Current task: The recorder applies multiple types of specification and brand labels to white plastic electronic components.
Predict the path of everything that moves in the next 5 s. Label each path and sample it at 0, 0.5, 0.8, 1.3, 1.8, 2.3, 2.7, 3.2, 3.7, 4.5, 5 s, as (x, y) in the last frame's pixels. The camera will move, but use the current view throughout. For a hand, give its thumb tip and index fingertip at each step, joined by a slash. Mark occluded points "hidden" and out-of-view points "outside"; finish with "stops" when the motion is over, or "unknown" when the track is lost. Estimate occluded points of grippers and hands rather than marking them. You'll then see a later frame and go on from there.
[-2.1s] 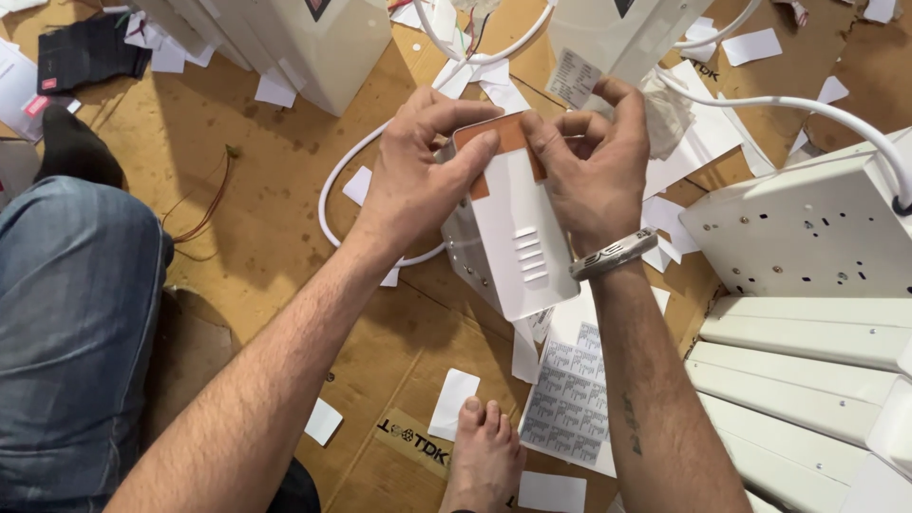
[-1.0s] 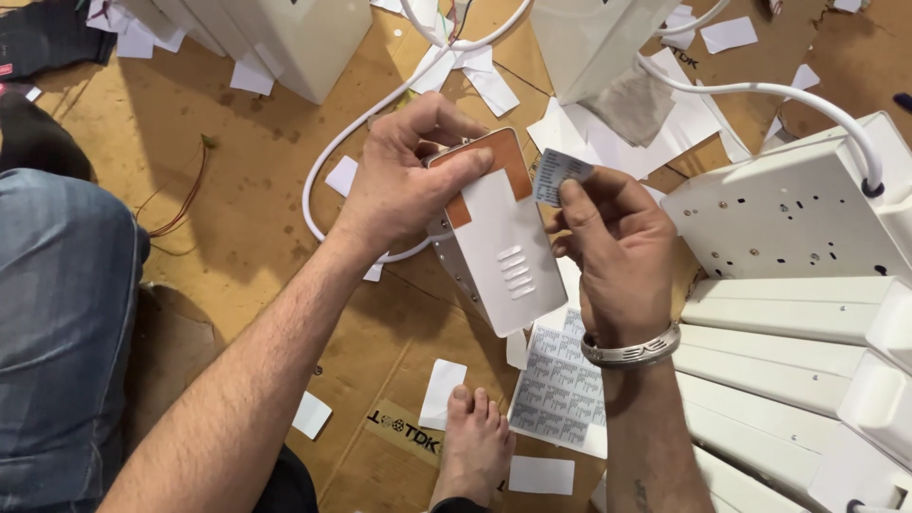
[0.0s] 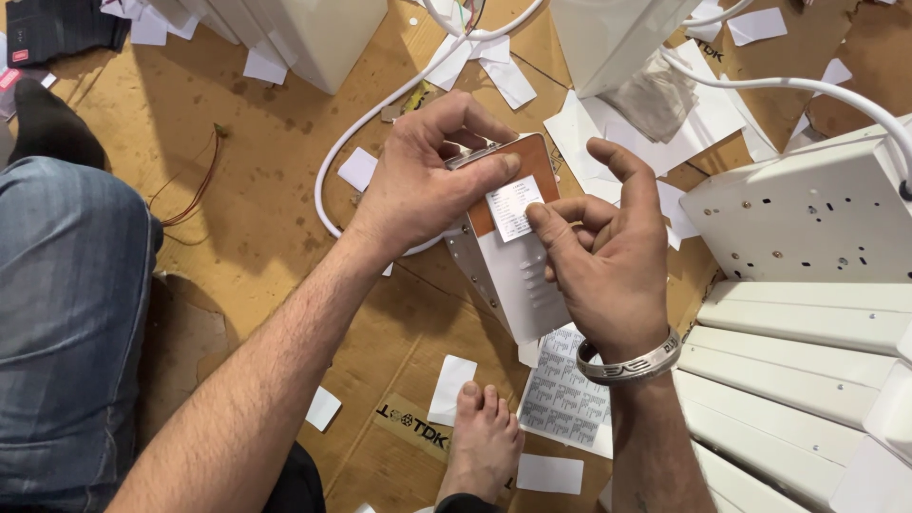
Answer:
white box unit with cable: (509, 256) (509, 255) (510, 257) (516, 225) (498, 214) (491, 194) (489, 200) (529, 173) (444, 258) (394, 296) (304, 165)
orange U-shaped template: (519, 157) (520, 156) (522, 157) (507, 137) (453, 50) (475, 64) (462, 63) (418, 240) (385, 325) stops
silver specification label: (514, 208) (513, 207) (513, 209) (508, 177) (505, 186) (499, 182) (491, 177) (578, 130) (444, 249) hidden hidden
left hand: (511, 163)/(503, 147) (514, 163)/(506, 146) (514, 165)/(506, 148) (505, 159)/(497, 117) (444, 55)/(467, 74) (462, 70)/(489, 89) (451, 65)/(480, 86) (409, 235)/(409, 246) (387, 147)/(414, 207) (396, 267)/(402, 223) (241, 113)/(265, 88)
right hand: (536, 210)/(589, 150) (533, 208)/(591, 147) (529, 205)/(586, 142) (490, 272)/(562, 202) (487, 281)/(565, 200) (445, 245)/(481, 158) (456, 262)/(499, 181) (546, 224)/(640, 151) (472, 340)/(526, 256) (476, 274)/(458, 265) (303, 256)/(347, 212)

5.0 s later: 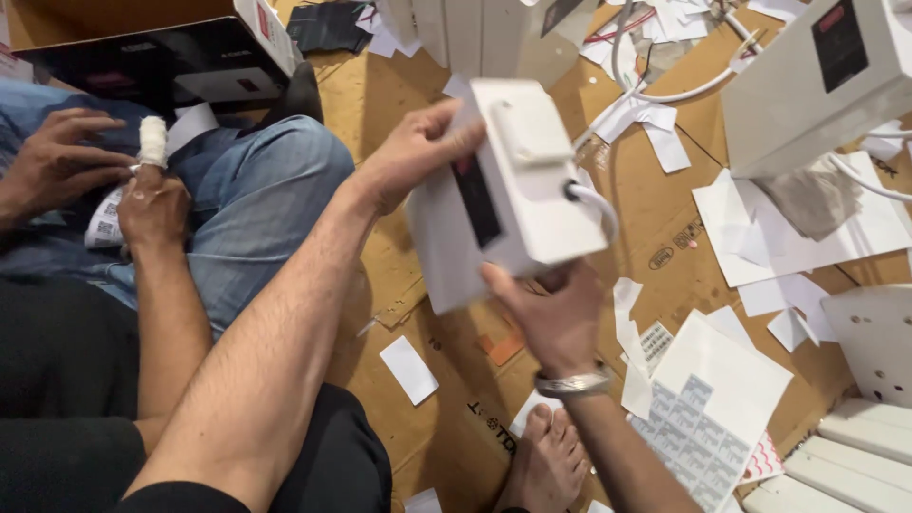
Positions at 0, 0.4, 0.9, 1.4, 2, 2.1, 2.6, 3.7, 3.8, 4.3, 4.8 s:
white box unit with cable: (499, 192) (438, 153) (416, 98) (406, 112) (395, 86) stops
white box unit with cable: (824, 78) (824, 78) (824, 78) (824, 78) (824, 78) outside outside (800, 305) (822, 319) (695, 275) (610, 269)
left hand: (479, 141)/(493, 123) (464, 160)/(415, 96) (410, 99)/(406, 19) (382, 114)/(379, 26) (493, 408)/(514, 371) (515, 382)/(533, 339) (658, 247)/(640, 237) (767, 385)/(716, 257) (771, 408)/(734, 275) (680, 279)/(608, 161) (563, 180)/(515, 151)
right hand: (482, 270)/(519, 242) (412, 242)/(448, 192) (453, 329)/(488, 289) (486, 353)/(514, 322) (827, 163)/outside (887, 97)/outside (801, 232)/outside (685, 351)/(739, 356) (696, 345)/(700, 343) (638, 338)/(713, 321) (614, 368)/(671, 322)

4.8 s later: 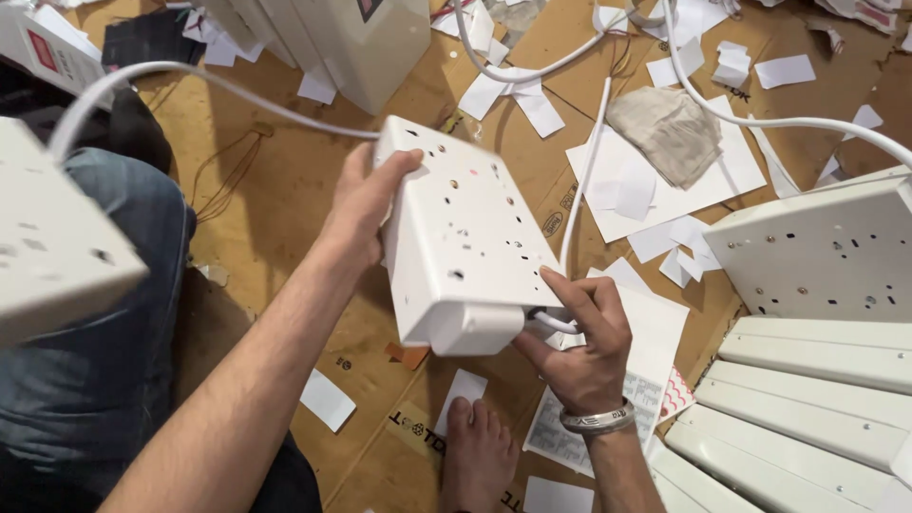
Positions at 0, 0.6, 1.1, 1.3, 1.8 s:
white box unit with cable: (463, 235) (561, 175) (574, 144) (566, 150) (558, 143)
left hand: (418, 157)/(374, 140) (530, 102)/(515, 108) (548, 131)/(516, 111) (554, 217)/(518, 176) (536, 238)/(500, 197)
right hand: (514, 328)/(548, 270) (614, 216)/(616, 212) (552, 208)/(643, 124) (549, 200)/(636, 120) (540, 199)/(627, 129)

